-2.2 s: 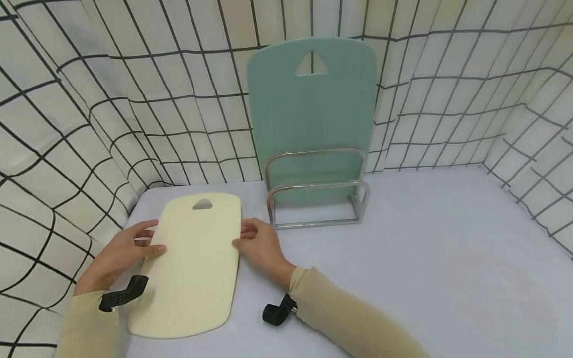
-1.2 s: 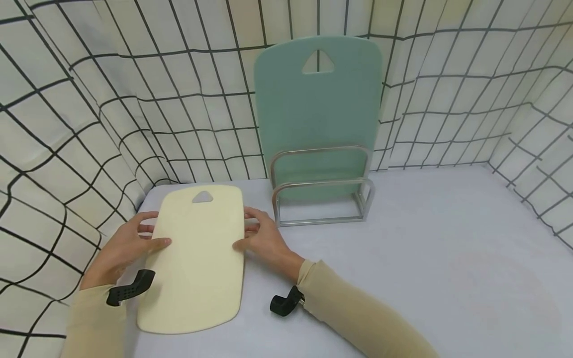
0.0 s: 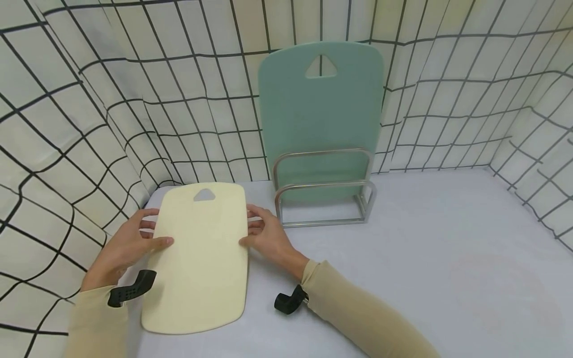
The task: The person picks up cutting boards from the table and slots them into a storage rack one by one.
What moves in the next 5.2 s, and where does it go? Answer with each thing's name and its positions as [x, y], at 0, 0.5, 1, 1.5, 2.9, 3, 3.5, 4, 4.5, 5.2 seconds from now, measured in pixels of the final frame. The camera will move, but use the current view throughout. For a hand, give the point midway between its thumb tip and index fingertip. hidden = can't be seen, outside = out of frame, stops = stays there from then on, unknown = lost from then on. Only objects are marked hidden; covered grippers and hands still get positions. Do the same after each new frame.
cream cutting board: [199, 255] [198, 252] [197, 248] [195, 244] [189, 235] [188, 235] [187, 231] [186, 227] [184, 223] [182, 218]
left hand: [156, 224] [154, 220] [150, 215] [147, 213] [138, 206] [138, 205] [134, 204] [131, 203] [128, 201] [124, 198]
right hand: [233, 223] [233, 221] [233, 218] [233, 214] [232, 205] [231, 204] [229, 201] [228, 196] [227, 193] [225, 190]

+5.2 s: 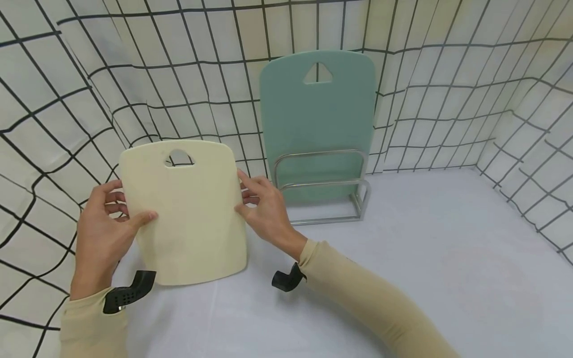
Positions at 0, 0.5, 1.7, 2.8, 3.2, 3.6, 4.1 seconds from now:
cream cutting board: [187, 217] [185, 214] [187, 211] [188, 210] [188, 208] [191, 205] [195, 201]
left hand: [131, 198] [128, 197] [130, 195] [131, 195] [132, 194] [136, 192] [141, 189]
right hand: [228, 189] [226, 188] [228, 184] [229, 183] [229, 181] [232, 179] [236, 177]

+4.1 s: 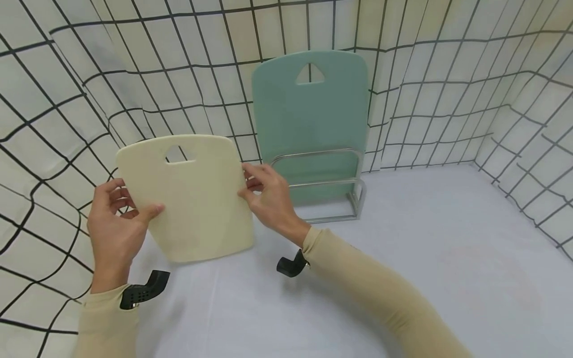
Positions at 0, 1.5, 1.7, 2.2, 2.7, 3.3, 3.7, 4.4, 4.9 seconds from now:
cream cutting board: [191, 204] [195, 188] [194, 185] [196, 180] [196, 178] [199, 174] [203, 170] [209, 167] [212, 166]
left hand: [137, 193] [138, 176] [138, 174] [140, 170] [140, 169] [145, 165] [150, 162] [157, 158] [160, 155]
right hand: [230, 179] [235, 163] [236, 161] [238, 156] [237, 155] [242, 152] [246, 149] [251, 147] [255, 145]

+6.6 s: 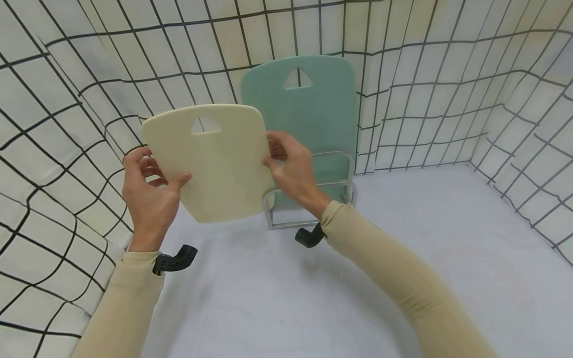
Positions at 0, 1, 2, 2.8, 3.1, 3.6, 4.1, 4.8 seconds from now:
cream cutting board: [214, 168] [221, 164] [232, 163] [240, 163] [243, 161] [249, 161] [250, 161] [255, 159]
left hand: [164, 159] [171, 156] [181, 155] [189, 155] [193, 154] [199, 153] [201, 152] [204, 152]
right hand: [254, 148] [261, 146] [269, 141] [274, 143] [278, 142] [283, 142] [285, 142] [289, 141]

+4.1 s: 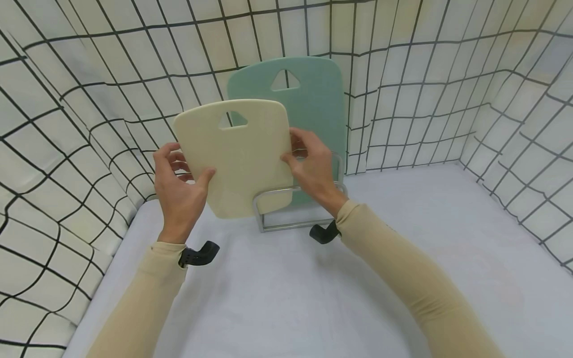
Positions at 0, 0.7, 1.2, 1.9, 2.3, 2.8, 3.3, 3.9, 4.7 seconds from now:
cream cutting board: [238, 163] [243, 162] [251, 160] [258, 159] [261, 159] [267, 158] [272, 158] [280, 159] [287, 162]
left hand: [187, 156] [191, 155] [201, 153] [209, 152] [213, 152] [219, 152] [225, 151] [233, 152] [240, 155]
right hand: [273, 143] [277, 142] [285, 142] [292, 141] [296, 141] [301, 141] [306, 141] [313, 142] [317, 145]

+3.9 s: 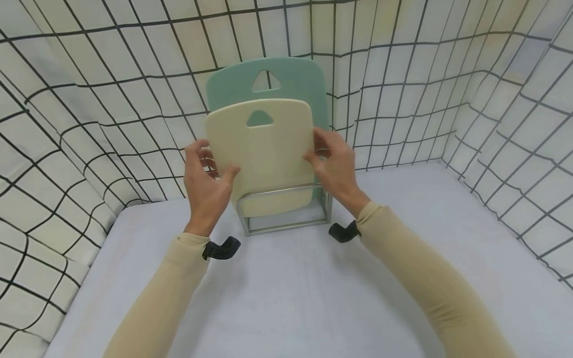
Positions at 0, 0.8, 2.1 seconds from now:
cream cutting board: [263, 161] [270, 165] [275, 174]
left hand: [214, 155] [222, 158] [228, 166]
right hand: [296, 143] [301, 147] [305, 155]

